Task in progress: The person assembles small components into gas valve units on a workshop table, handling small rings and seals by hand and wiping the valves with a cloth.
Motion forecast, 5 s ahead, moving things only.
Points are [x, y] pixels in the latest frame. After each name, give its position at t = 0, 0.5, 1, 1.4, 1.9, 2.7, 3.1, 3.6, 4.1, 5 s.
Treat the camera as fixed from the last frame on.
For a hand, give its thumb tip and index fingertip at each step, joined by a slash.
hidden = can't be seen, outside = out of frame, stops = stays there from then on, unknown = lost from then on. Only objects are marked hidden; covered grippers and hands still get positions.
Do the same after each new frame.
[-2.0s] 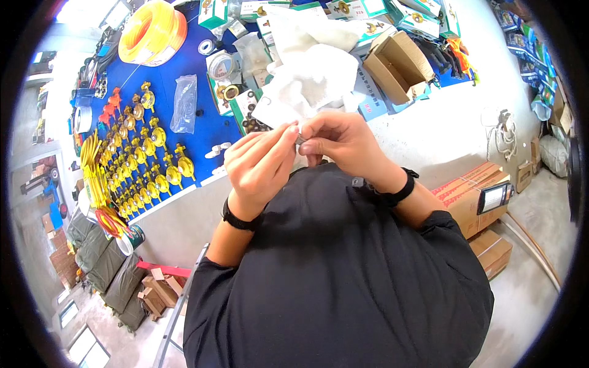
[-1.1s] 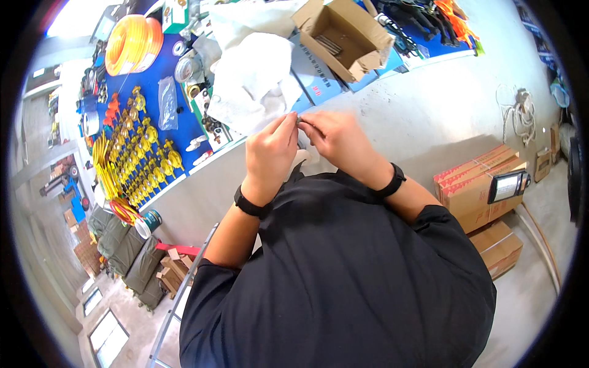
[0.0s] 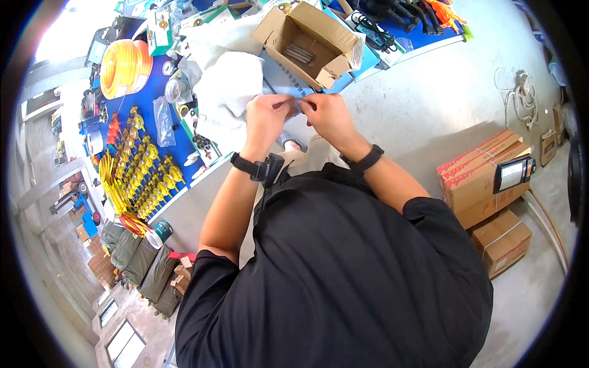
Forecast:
white cloth: [228, 95] [228, 95] [228, 95] [228, 95] [231, 104] [243, 93] [243, 84] [249, 88] [255, 77] [240, 89]
small silver metal fitting: [296, 101] [300, 93] [299, 93] hidden hidden hidden hidden hidden hidden [205, 138]
left hand: [288, 103]/[292, 99] [293, 98]/[295, 91] [293, 97]/[296, 89] [291, 110]/[294, 98] [213, 153]/[209, 146] [215, 143]/[211, 138] [217, 137]/[214, 131] [217, 134]/[216, 130] [196, 129]/[194, 125] [208, 146]/[204, 141]
right hand: [300, 104]/[303, 107] [302, 98]/[308, 104] [305, 103]/[309, 99] [310, 106]/[312, 102] [238, 144]/[229, 139] [229, 132]/[225, 124] [237, 124]/[233, 116] [242, 133]/[237, 127] [237, 104]/[239, 101] [207, 133]/[206, 131]

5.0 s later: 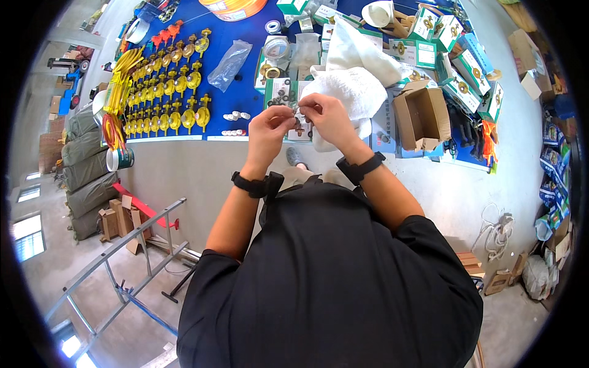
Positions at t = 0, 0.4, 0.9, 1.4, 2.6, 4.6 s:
small silver metal fitting: [296, 111] [296, 119] [278, 103] [246, 91] [223, 104] [242, 107]
left hand: [293, 119]/[292, 112] [291, 120]/[290, 113] [276, 106]/[277, 101] [243, 91]/[245, 87] [223, 102]/[234, 94] [237, 110]/[245, 98]
right hand: [302, 109]/[301, 106] [311, 109]/[310, 107] [293, 101]/[292, 100] [251, 92]/[253, 89] [222, 103]/[216, 96] [238, 118]/[241, 106]

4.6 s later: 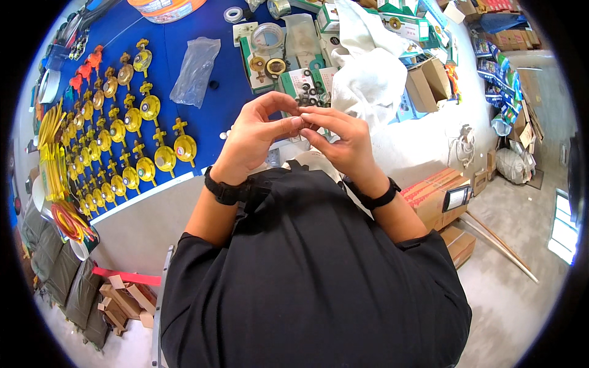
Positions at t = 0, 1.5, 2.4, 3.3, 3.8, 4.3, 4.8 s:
small silver metal fitting: [303, 118] [302, 124] [301, 134] [294, 140] [283, 137] [318, 146] [344, 206]
left hand: [299, 123]/[295, 104] [295, 124]/[291, 102] [299, 131]/[297, 112] [293, 138]/[293, 119] [276, 132]/[282, 132] [312, 150]/[316, 146] [345, 211]/[345, 207]
right hand: [304, 133]/[305, 116] [304, 135]/[303, 117] [301, 147]/[299, 130] [289, 155]/[286, 138] [290, 154]/[285, 136] [322, 158]/[316, 142] [351, 211]/[347, 205]

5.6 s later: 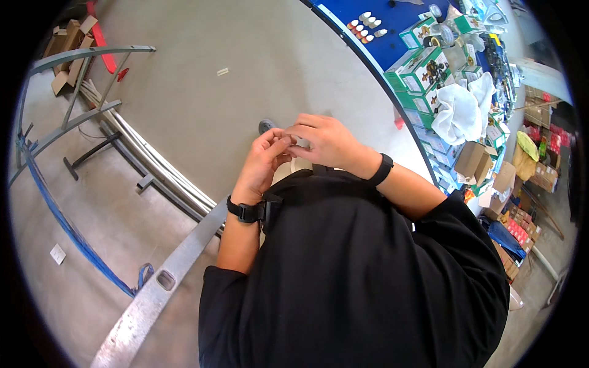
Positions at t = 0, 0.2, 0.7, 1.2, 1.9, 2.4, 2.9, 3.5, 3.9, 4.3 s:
white cloth: [457, 113] [457, 113] [457, 113] [474, 119] [490, 116] [493, 102] stops
small silver metal fitting: [293, 141] [281, 136] [308, 113] [373, 75] [406, 65] [427, 56] [459, 69] [444, 58] [429, 60] [428, 57]
small black rubber ring: hidden hidden hidden hidden hidden [431, 92] [458, 71] [441, 57] [433, 74] hidden
left hand: [288, 138]/[292, 136] [280, 133]/[286, 125] [305, 106]/[308, 101] [376, 74]/[373, 71] [408, 63]/[403, 60] [428, 52]/[426, 53] [454, 67]/[464, 65] [436, 58]/[449, 54] [425, 61]/[433, 56] [425, 58]/[430, 53]
right hand: [294, 148]/[292, 138] [284, 143]/[282, 133] [363, 92]/[367, 78] [438, 100]/[440, 99] [432, 91]/[434, 90] [428, 94]/[433, 95] [461, 72]/[454, 72] [444, 57]/[437, 55] [434, 74]/[431, 77] [431, 85]/[434, 89]

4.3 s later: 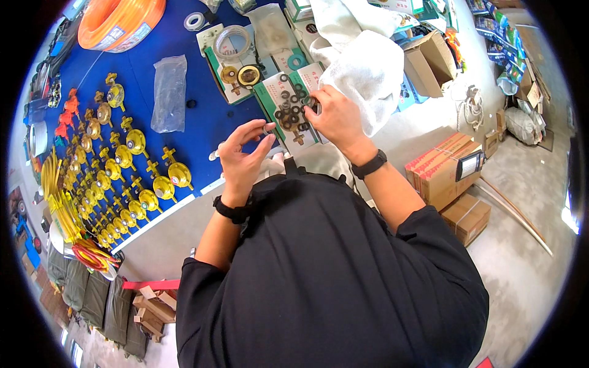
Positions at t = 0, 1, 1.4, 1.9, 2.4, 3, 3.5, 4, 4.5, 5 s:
small silver metal fitting: [270, 128] [272, 126] [271, 122] [270, 121] [283, 126] [284, 129] [286, 134] [287, 134] [288, 132] [286, 142]
small black rubber ring: hidden [312, 106] [314, 101] [316, 104] [285, 123] [286, 129] hidden hidden hidden hidden
left hand: [271, 136]/[264, 121] [273, 134]/[267, 120] [271, 128]/[266, 116] [269, 125]/[265, 114] [280, 130]/[282, 115] [282, 133]/[284, 114] [288, 139]/[294, 119] [289, 138]/[297, 120] [282, 129]/[295, 127] [282, 138]/[293, 135]
right hand: [307, 108]/[313, 99] [311, 110]/[314, 103] [313, 103]/[316, 100] [314, 104]/[314, 105] [294, 130]/[295, 124] [290, 143]/[286, 124] [293, 147]/[289, 129] [293, 150]/[288, 129] [295, 147]/[290, 126] [291, 154]/[283, 129]

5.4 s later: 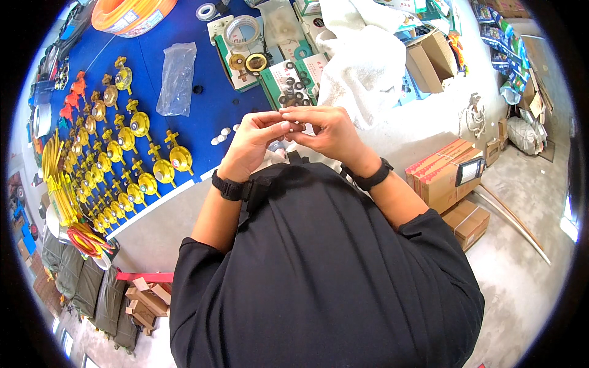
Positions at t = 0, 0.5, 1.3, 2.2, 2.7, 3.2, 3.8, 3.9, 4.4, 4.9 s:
small silver metal fitting: [288, 125] [279, 122] [276, 117] [278, 105] [273, 101] [274, 104] [266, 105] [266, 105] stops
small black rubber ring: hidden hidden hidden [302, 101] [279, 106] [279, 107] [272, 107] [271, 109] hidden hidden
left hand: [285, 123]/[293, 118] [277, 120]/[285, 117] [274, 119]/[281, 115] [278, 110]/[284, 101] [275, 108]/[277, 94] [275, 110]/[277, 98] [267, 110]/[270, 98] [265, 111]/[270, 101] [265, 114]/[275, 102] [260, 113]/[267, 96]
right hand: [289, 135]/[285, 113] [316, 97]/[317, 88] [316, 100]/[317, 99] [303, 106]/[305, 101] [282, 113]/[281, 106] [284, 112]/[281, 109] [274, 115]/[278, 111] [274, 118]/[278, 108] [274, 127]/[270, 106] [271, 126]/[270, 106]

